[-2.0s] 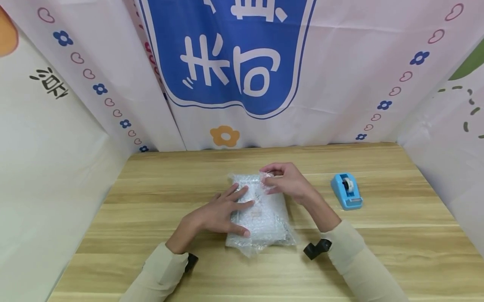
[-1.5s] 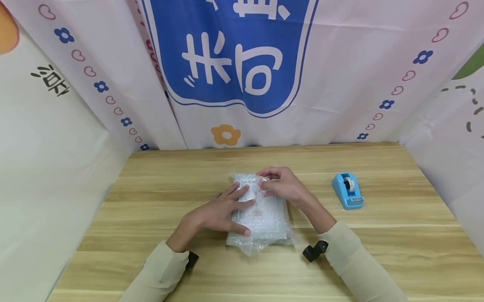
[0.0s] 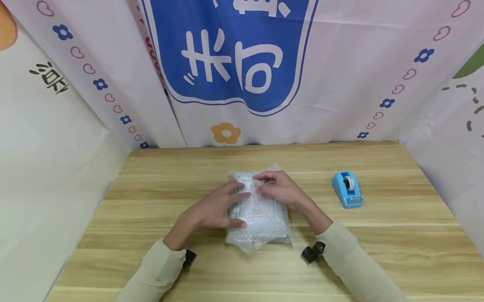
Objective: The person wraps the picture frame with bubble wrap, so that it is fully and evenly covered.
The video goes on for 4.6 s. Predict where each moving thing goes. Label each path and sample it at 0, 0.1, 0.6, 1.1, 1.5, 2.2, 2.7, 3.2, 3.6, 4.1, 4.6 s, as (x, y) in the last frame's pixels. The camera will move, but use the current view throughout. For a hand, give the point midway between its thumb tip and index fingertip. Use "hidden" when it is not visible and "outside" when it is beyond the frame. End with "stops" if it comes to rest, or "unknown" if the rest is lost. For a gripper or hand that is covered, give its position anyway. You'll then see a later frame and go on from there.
left hand: (241, 209) (240, 209) (233, 202) (238, 207) (237, 208) (237, 208) (238, 208) (243, 211) (242, 211) unknown
right hand: (248, 184) (247, 185) (245, 188) (246, 189) (248, 190) (253, 201) unknown

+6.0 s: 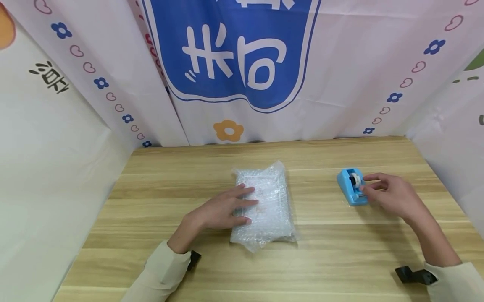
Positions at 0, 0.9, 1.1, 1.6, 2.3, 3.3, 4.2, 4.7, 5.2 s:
strip of clear tape: hidden hidden (361, 186) (365, 196) (378, 213) (377, 219) (375, 217) (377, 219) (371, 207)
right hand: (354, 183) (358, 181) (357, 179) (361, 185) (377, 214) (377, 220) (374, 230) (380, 232) (366, 206)

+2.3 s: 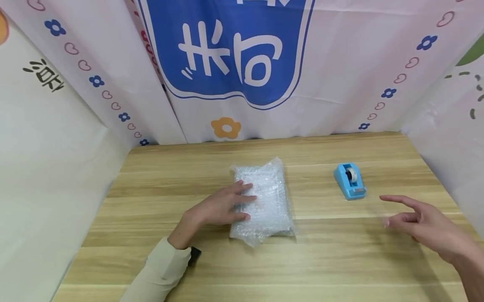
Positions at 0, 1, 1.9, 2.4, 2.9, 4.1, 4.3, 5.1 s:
strip of clear tape: (374, 207) (372, 213) (370, 211) (373, 213) (367, 201) (363, 198) stops
right hand: (372, 208) (373, 214) (370, 224) (376, 225) (362, 201) (355, 196) stops

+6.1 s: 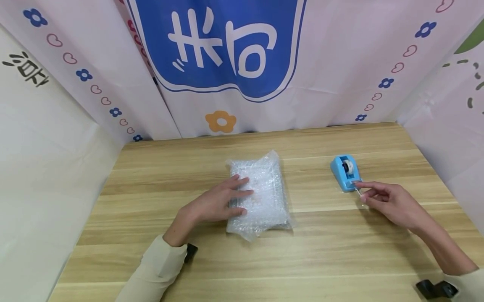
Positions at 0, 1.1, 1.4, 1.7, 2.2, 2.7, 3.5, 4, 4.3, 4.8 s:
strip of clear tape: (359, 194) (359, 201) (350, 200) (329, 192) (292, 187) (266, 186) (250, 191) stops
right hand: (351, 190) (348, 189) (339, 181) (316, 176) (281, 169) (255, 171) (237, 176) (239, 175) (240, 173) (241, 172)

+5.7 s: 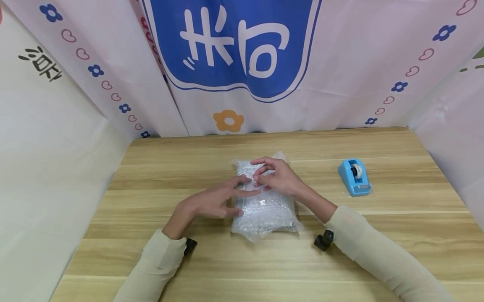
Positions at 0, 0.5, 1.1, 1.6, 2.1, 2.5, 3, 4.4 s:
strip of clear tape: (260, 193) (259, 191) (256, 189) (256, 187) stops
right hand: (247, 170) (246, 172) (246, 172) (244, 168) (243, 166) (242, 164) stops

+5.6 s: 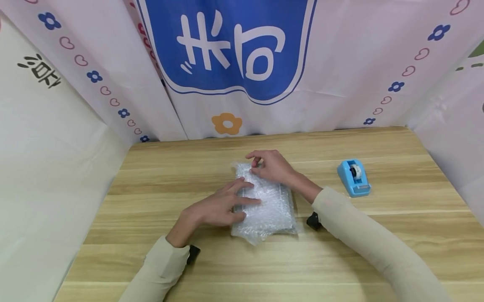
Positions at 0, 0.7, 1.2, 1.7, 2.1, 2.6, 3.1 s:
right hand: (242, 165) (249, 181) stops

